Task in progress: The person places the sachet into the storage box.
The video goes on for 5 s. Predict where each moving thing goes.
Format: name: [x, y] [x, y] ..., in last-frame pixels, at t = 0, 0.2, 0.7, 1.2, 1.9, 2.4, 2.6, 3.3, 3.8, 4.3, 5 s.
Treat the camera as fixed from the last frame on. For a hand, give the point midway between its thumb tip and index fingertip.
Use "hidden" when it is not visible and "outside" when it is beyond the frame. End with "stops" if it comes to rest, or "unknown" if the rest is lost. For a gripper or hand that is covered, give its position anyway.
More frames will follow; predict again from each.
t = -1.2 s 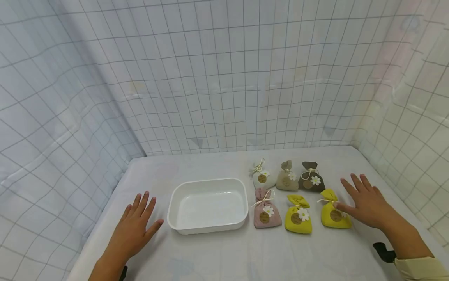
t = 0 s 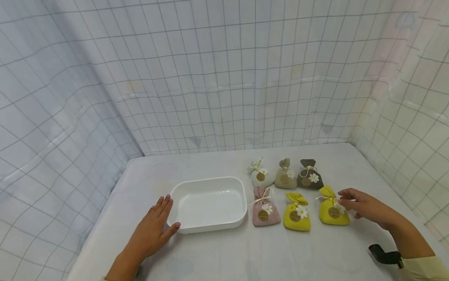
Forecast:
yellow sachet: [333, 209] [333, 209] [333, 209] [333, 210] [332, 209] [332, 209] [332, 209] [328, 202] [318, 187] [300, 177] [272, 172]
right hand: [329, 198] [330, 201] [328, 203] [327, 204] [326, 203] [326, 204] [325, 204] [323, 197] [314, 183] [296, 173] [269, 167]

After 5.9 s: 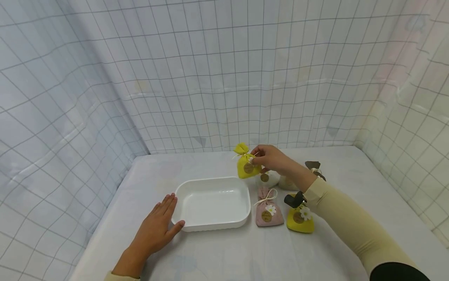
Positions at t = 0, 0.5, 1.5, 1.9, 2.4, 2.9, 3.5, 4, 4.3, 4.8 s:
yellow sachet: [247, 164] [230, 170] [201, 182] [193, 190] [190, 198] stops
right hand: [243, 159] [226, 165] [196, 176] [188, 184] [185, 192] [186, 193] [188, 187] [195, 169] [214, 162] [253, 160]

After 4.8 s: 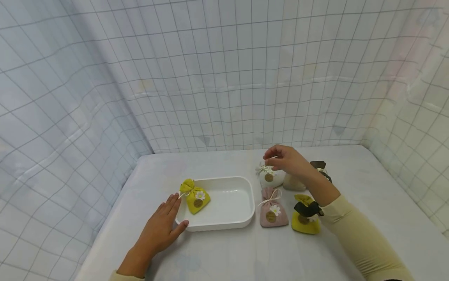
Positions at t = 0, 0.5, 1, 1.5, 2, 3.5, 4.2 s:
right hand: [257, 160] [289, 174] [307, 194] [306, 208] [303, 210] [301, 210] [300, 209]

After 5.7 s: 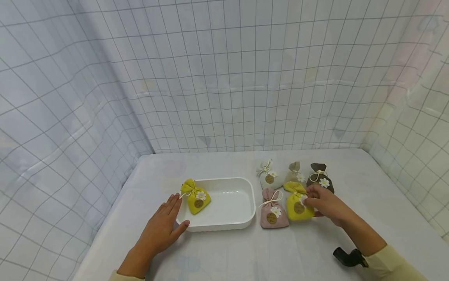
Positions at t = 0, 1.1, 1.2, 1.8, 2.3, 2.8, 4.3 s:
yellow sachet: [299, 204] [275, 185] [272, 183] [250, 179] [239, 179] [232, 181] [217, 185]
right hand: [295, 197] [272, 177] [268, 175] [246, 172] [234, 171] [227, 173] [210, 178]

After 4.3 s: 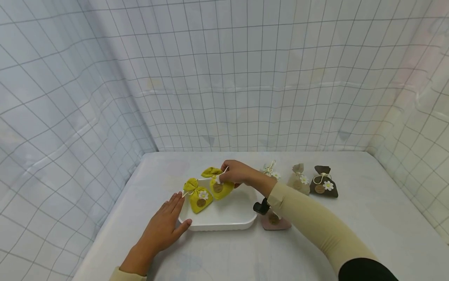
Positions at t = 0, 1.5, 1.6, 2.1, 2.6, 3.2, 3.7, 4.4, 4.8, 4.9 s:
right hand: [213, 177] [215, 183] [216, 184] [219, 180] [228, 178] [252, 179] [273, 182] [278, 205] [273, 208] [272, 209]

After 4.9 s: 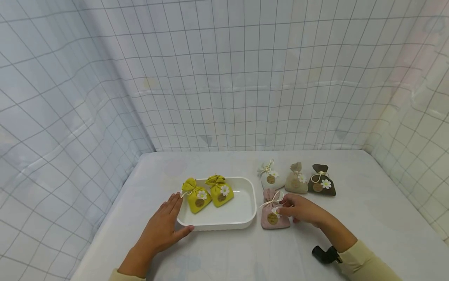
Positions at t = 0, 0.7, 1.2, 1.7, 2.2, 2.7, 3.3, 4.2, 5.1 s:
pink sachet: [274, 212] [274, 212] [274, 212] [274, 213] [274, 213] [274, 214] [274, 204] [259, 184] [242, 180]
right hand: [271, 208] [270, 211] [269, 211] [270, 212] [270, 214] [270, 211] [270, 199] [257, 180] [240, 176]

